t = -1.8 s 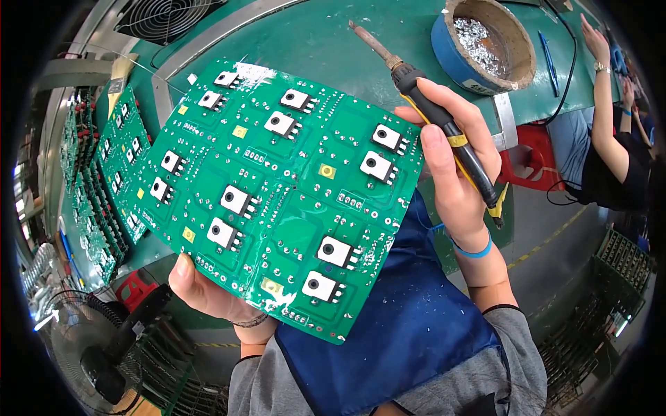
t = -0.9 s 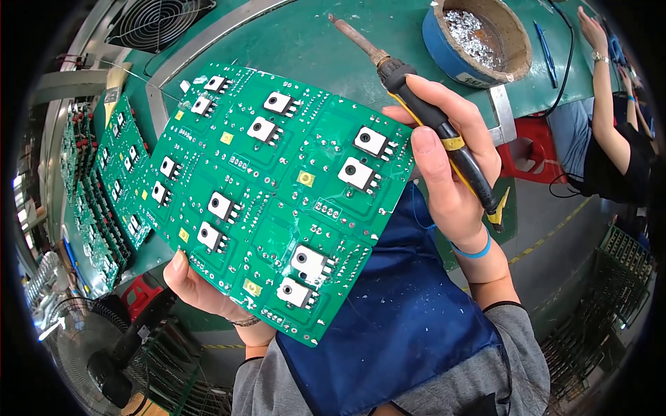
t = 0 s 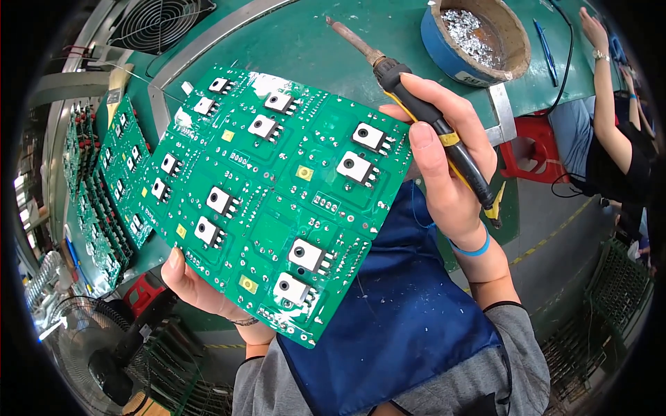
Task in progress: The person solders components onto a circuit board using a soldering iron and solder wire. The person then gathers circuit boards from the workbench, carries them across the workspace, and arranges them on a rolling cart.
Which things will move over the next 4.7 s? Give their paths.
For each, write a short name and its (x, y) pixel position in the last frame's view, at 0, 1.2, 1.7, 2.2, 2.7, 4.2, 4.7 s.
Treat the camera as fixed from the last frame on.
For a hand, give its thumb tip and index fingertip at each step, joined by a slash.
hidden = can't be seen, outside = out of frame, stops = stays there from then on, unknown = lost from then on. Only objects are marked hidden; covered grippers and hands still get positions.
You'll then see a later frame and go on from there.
black and yellow soldering iron: (425, 111) (415, 101) (418, 101) (419, 105) hidden (420, 121) (398, 134)
green circuit board panel: (265, 192) (262, 184) (264, 186) (263, 191) (269, 185) (257, 162) (242, 142)
left hand: (168, 247)/(188, 187) (171, 259)/(178, 202) (169, 261)/(180, 206) (172, 260)/(188, 201) (170, 252)/(187, 197) (171, 205)/(194, 168) (180, 163)/(201, 134)
right hand: (416, 127)/(412, 81) (407, 106)/(400, 69) (411, 111)/(405, 71) (408, 115)/(404, 73) unknown

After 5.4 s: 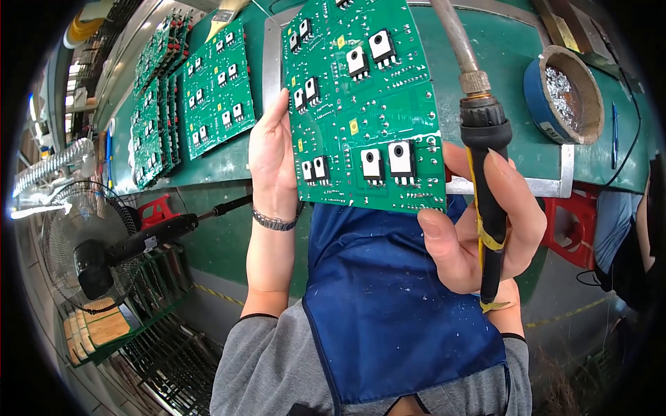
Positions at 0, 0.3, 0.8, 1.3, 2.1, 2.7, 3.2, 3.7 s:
black and yellow soldering iron: (487, 146) (503, 144) (516, 140) (525, 108) (516, 108) (511, 109) (520, 110) (518, 110)
green circuit board panel: (354, 104) (362, 110) (357, 104) (379, 99) (372, 94) (368, 99) stops
left hand: (282, 92)/(310, 75) (290, 89)/(318, 75) (287, 88)/(316, 73) (283, 85)/(317, 70) (264, 104)/(299, 73) (258, 116)/(293, 84) (258, 129)/(283, 101) (257, 124)/(286, 98)
right hand: (418, 220)/(491, 155) (424, 225)/(499, 157) (444, 216)/(535, 146) (519, 126)/(532, 92) (471, 140)/(524, 87) (472, 141)/(516, 88) (466, 153)/(526, 88) (461, 145)/(522, 85)

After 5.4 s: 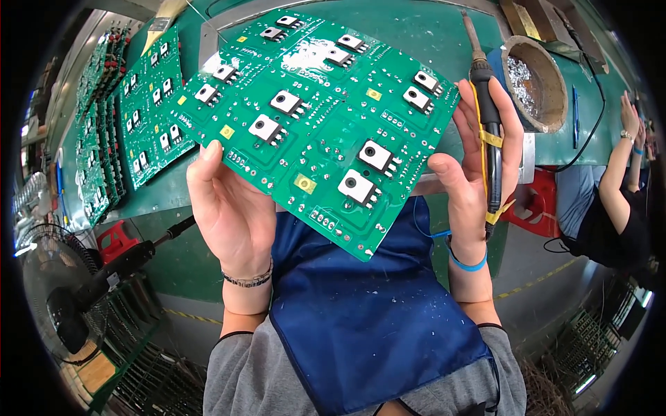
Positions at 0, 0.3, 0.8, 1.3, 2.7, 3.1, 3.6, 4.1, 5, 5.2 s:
black and yellow soldering iron: hidden hidden (483, 106) (476, 104) (484, 111) (489, 112) (501, 119) (507, 125) (525, 153) (523, 167)
green circuit board panel: (317, 116) (318, 116) (319, 114) (311, 110) (322, 121) (326, 116) (342, 115) (350, 116) (338, 111) (327, 117)
left hand: (201, 150)/(227, 116) (202, 147)/(231, 111) (204, 139)/(234, 101) (198, 147)/(232, 99) (194, 161)/(222, 115) (205, 154)/(220, 109) (215, 138)/(244, 100) (225, 126)/(252, 95) (236, 94)/(270, 74) (236, 90)/(268, 67)

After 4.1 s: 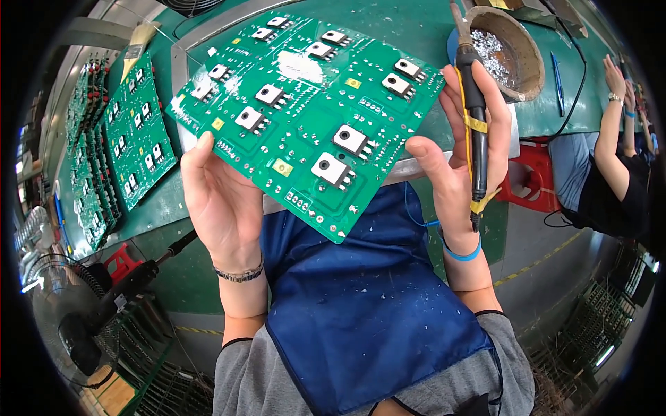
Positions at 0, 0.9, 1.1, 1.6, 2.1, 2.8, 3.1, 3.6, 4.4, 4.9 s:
black and yellow soldering iron: (472, 96) (495, 122) (491, 135) (487, 159) (479, 157) (453, 95) (452, 112) (422, 86) (453, 68) (528, 108)
green circuit board panel: (307, 112) (313, 103) (310, 103) (320, 114) (314, 104) (299, 87) (265, 89) (57, 121) (72, 106) (72, 106)
green circuit board panel: (135, 130) (135, 130) (135, 130) (135, 130) (135, 130) (135, 130) (135, 130) (135, 130) (135, 130) (149, 129)
left hand: (197, 140)/(218, 107) (207, 108)/(236, 85) (206, 104)/(233, 78) (188, 108)/(212, 78) (171, 109)/(195, 72) (193, 92)/(214, 71) (143, 125)/(157, 102) (47, 162)/(46, 151) (69, 135)/(66, 128) (116, 136)/(118, 130)
right hand: (406, 141)/(479, 68) (437, 179)/(517, 112) (447, 222)/(509, 125) (399, 307)/(536, 166) (411, 271)/(506, 171) (424, 128)/(456, 75) (434, 140)/(457, 88) (417, 105)/(429, 66) (467, 92)/(463, 61) (533, 114)/(533, 89)

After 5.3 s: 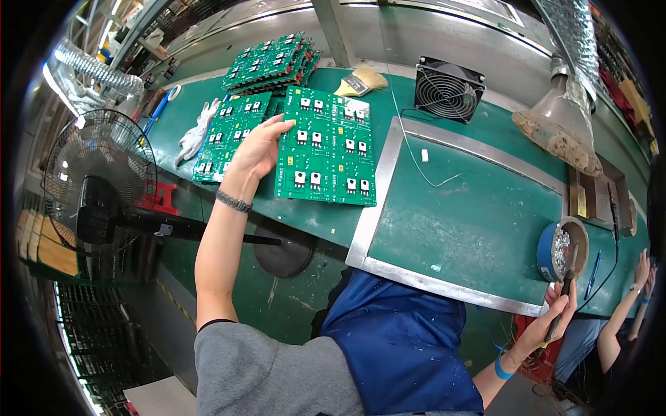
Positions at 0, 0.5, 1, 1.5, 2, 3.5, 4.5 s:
black and yellow soldering iron: (564, 291) (533, 268) (529, 252) (526, 244) (478, 243) (480, 244) (521, 248)
green circuit board panel: (266, 58) (266, 58) (266, 58) (266, 58) (266, 58) (272, 53) (397, 245)
green circuit board panel: (328, 148) (447, 208) (411, 203) (411, 203) (411, 204) (413, 203) (412, 159)
left hand: (291, 120)/(296, 114) (402, 184)/(409, 163) (343, 143)/(343, 145) (281, 70)/(285, 76) (376, 153)/(371, 142) (244, 63)/(249, 59) (302, 233)/(328, 207)
right hand: (568, 297)/(573, 280) (518, 289)/(534, 262) (522, 269)/(530, 249) (516, 258)/(525, 241) (439, 272)/(476, 230) (441, 271)/(479, 237) (469, 299)/(529, 238)

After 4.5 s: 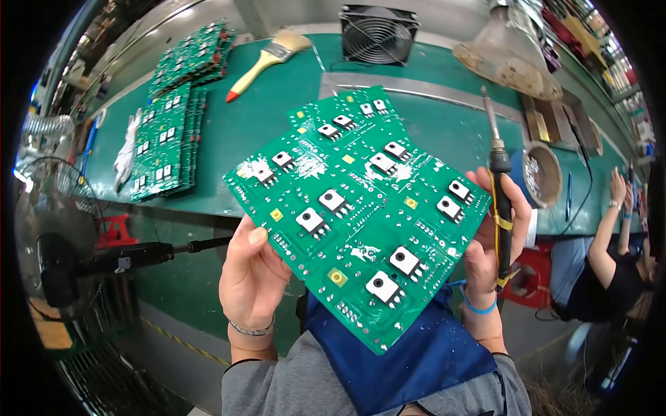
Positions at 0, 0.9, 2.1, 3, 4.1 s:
black and yellow soldering iron: (502, 187) (504, 201) (472, 187) (471, 184) (485, 184)
green circuit board panel: (359, 213) (376, 232) (375, 245) (391, 228) (189, 47)
left hand: (249, 230)/(271, 191) (247, 224)/(279, 202) (296, 280)/(302, 205) (305, 261)/(302, 190) (132, 73)/(130, 83)
right hand: (458, 255)/(506, 174) (455, 262)/(505, 190) (451, 205)/(461, 168) (446, 198)/(454, 159) (467, 202)/(480, 175)

